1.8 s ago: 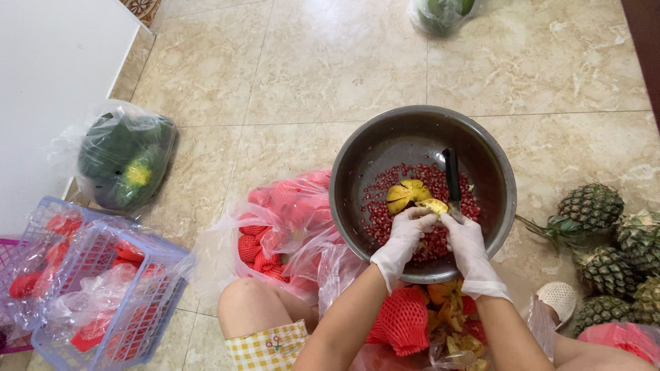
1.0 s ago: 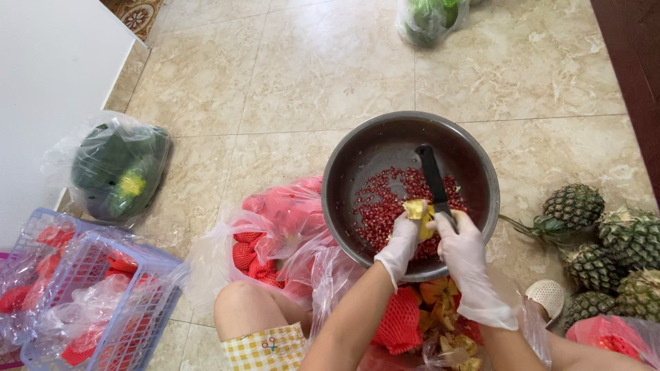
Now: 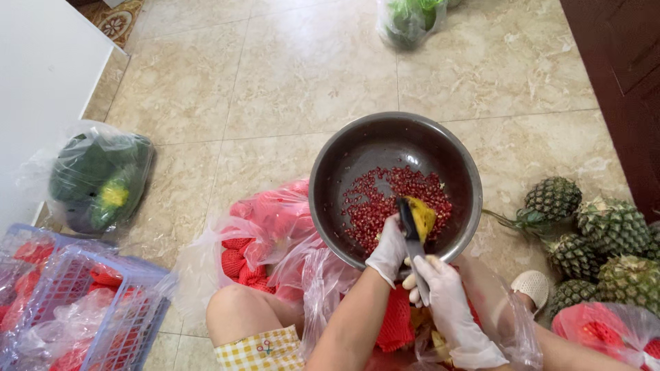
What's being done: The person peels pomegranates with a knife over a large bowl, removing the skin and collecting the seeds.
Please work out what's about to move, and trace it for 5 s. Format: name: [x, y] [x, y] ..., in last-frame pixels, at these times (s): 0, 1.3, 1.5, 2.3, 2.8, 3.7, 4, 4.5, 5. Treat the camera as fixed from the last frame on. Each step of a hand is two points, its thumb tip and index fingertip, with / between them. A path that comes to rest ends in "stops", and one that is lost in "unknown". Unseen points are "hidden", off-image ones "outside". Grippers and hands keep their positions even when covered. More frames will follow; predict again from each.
black-handled knife: [414, 243] [427, 229] [440, 220] [452, 210] [426, 237] [417, 238] [416, 234] [412, 239] [439, 215]
split yellow pomegranate: [419, 214] [412, 207] [415, 206] [409, 208] [400, 217] [397, 206] [399, 205] [402, 202] [409, 196]
left hand: [400, 211]/[415, 208] [398, 216]/[409, 203] [400, 217]/[407, 207] [401, 208]/[402, 210] [391, 203]/[401, 197] [388, 205]/[402, 199] [388, 204]/[399, 198] [391, 207]/[400, 199] [400, 212]/[402, 204]
right hand: [421, 257]/[409, 260] [427, 255]/[419, 252] [429, 256]/[421, 255] [450, 242]/[436, 242] [433, 247]/[423, 250] [423, 255]/[412, 255] [421, 252]/[412, 255] [415, 256]/[408, 258] [434, 249]/[426, 247]

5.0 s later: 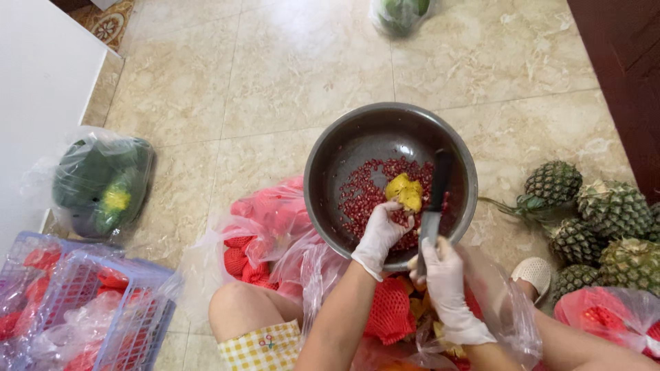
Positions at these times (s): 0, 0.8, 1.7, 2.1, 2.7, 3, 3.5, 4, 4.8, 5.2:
black-handled knife: [433, 211] [424, 231] [425, 223] [431, 207] [430, 209] [436, 208] [423, 223] [418, 240] [470, 202] [420, 220]
split yellow pomegranate: [404, 193] [405, 192] [398, 197] [395, 202] [395, 195] [396, 197] [396, 201] [399, 202] [407, 207] [399, 200]
left hand: [396, 210]/[398, 202] [401, 199]/[402, 200] [390, 202]/[396, 188] [393, 201]/[403, 200] [390, 201]/[401, 200] [391, 205]/[400, 203] [396, 218]/[399, 205] [402, 220]/[397, 208] [400, 208]/[398, 171] [392, 202]/[386, 172]
right hand: [430, 245]/[423, 244] [429, 247]/[423, 245] [433, 243]/[426, 244] [424, 248]/[419, 241] [419, 253]/[413, 247] [423, 251]/[416, 249] [426, 250]/[417, 251] [426, 252]/[417, 251] [455, 243]/[444, 235] [432, 249]/[420, 243]

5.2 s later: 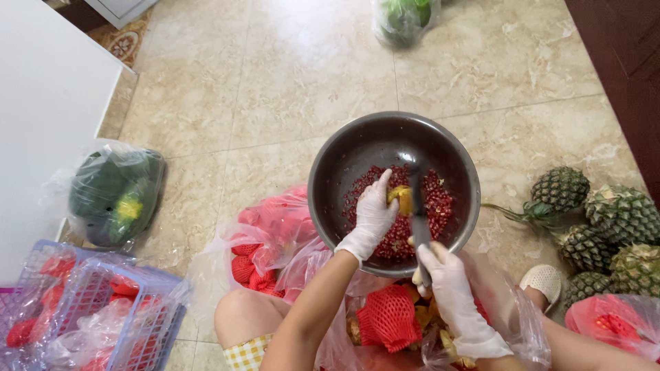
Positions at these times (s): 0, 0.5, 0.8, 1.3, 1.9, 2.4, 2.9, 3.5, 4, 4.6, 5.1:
black-handled knife: [420, 217] [550, 241] [528, 255] [487, 270] [476, 260] [460, 249] [459, 247] [492, 242] [446, 245] [466, 213] [543, 227]
split yellow pomegranate: [400, 200] [404, 238] [403, 250] [408, 288] [405, 280] [404, 280] [403, 286] [417, 310] [410, 300] [414, 289] [400, 296]
left hand: [394, 202]/[387, 172] [398, 241]/[416, 234] [398, 251]/[417, 239] [402, 251]/[417, 245] [396, 246]/[409, 251] [395, 247]/[410, 251] [393, 254]/[406, 258] [418, 309]/[415, 308] [404, 294]/[409, 294] [408, 287]/[412, 284] [391, 307]/[388, 283]
right hand: [431, 245]/[420, 240] [484, 238]/[485, 231] [461, 252]/[464, 245] [430, 261]/[428, 249] [427, 246]/[426, 235] [421, 249]/[420, 239] [417, 250]/[414, 241] [444, 235]/[443, 224] [437, 266]/[428, 251] [446, 223]/[447, 213] [516, 222]/[492, 208]

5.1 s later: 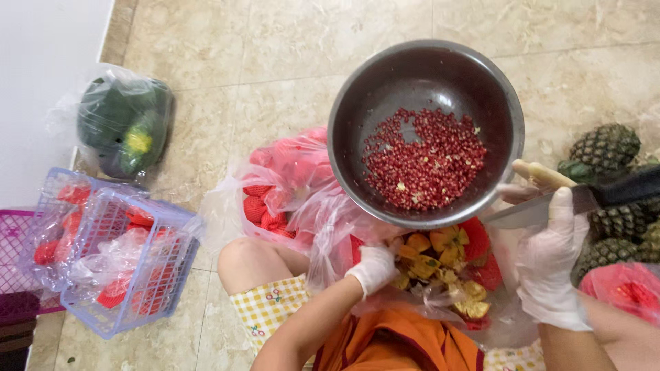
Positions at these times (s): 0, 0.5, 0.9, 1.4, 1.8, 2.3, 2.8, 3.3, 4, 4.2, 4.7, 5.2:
black-handled knife: [588, 199] [540, 198] [554, 202] [549, 208] [554, 210] [547, 218] [482, 234] [463, 241] [471, 246] [474, 244] [480, 244] [480, 243]
bunch of pale pith scraps: hidden hidden hidden [394, 181] [413, 169] [421, 170] [407, 174] [427, 186] [405, 182] [408, 171] [412, 167] [425, 219]
left hand: [395, 264]/[393, 241] [403, 194]/[399, 191] [404, 191]/[400, 189] [395, 178]/[402, 174] [408, 176]/[416, 176] [424, 171]/[421, 171] [409, 170]/[416, 164] [426, 182]/[436, 176] [405, 176]/[417, 172] [410, 165]/[412, 163] [410, 166]/[412, 168] [428, 218]/[430, 223]
right hand: [556, 191]/[527, 173] [498, 189]/[479, 178] [510, 191]/[494, 179] [505, 198]/[488, 188] [511, 196]/[494, 184] [511, 198]/[501, 180] [491, 226]/[480, 183] [446, 226]/[456, 181] [455, 223]/[463, 188] [459, 222]/[464, 187] [464, 222]/[469, 190] [465, 220]/[470, 191]

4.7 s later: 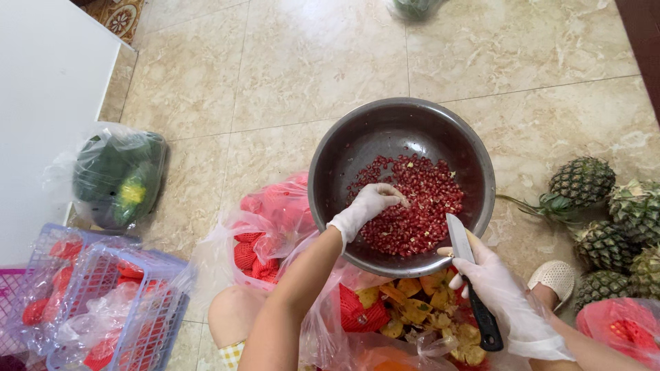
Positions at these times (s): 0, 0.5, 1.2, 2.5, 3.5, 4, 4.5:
black-handled knife: [471, 279] [471, 278] [476, 277] [497, 265] stops
bunch of pale pith scraps: [400, 201] [413, 257] hidden hidden [389, 188] hidden hidden
left hand: [398, 201]/[400, 202] [416, 257]/[419, 262] [372, 191]/[371, 188] [450, 173]/[448, 166] [389, 188]/[396, 188] [414, 180]/[416, 176] [419, 184]/[418, 180]
right hand: [454, 258]/[456, 224] [454, 256]/[457, 226] [460, 255]/[462, 227] [483, 237]/[481, 218] [487, 240]/[479, 226] [488, 242]/[480, 221] [486, 240]/[478, 226]

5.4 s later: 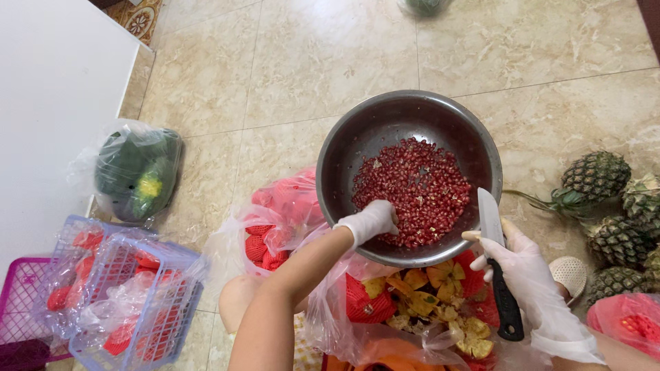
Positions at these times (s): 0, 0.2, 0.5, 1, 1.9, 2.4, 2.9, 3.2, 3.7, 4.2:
black-handled knife: [497, 264] [498, 263] [496, 264] [498, 263] [456, 240] [455, 241] [453, 252] [458, 255] [478, 252] [486, 255]
bunch of pale pith scraps: hidden hidden hidden hidden [432, 230] [433, 229] [425, 238] [428, 237] [396, 291] hidden
left hand: [396, 234]/[395, 224] [402, 216]/[400, 216] [407, 214]/[415, 203] [404, 211]/[403, 213] [426, 223]/[431, 222] [424, 225]/[428, 227] [423, 225]/[431, 227] [422, 224]/[426, 228] [402, 312]/[409, 288] [383, 163]/[379, 152]
right hand: [484, 239]/[479, 214] [484, 240]/[479, 216] [482, 239]/[475, 218] [483, 240]/[478, 219] [434, 231]/[435, 223] [430, 231]/[434, 229] [428, 236]/[431, 235] [440, 230]/[434, 239] [458, 228]/[466, 218] [466, 229]/[470, 218]

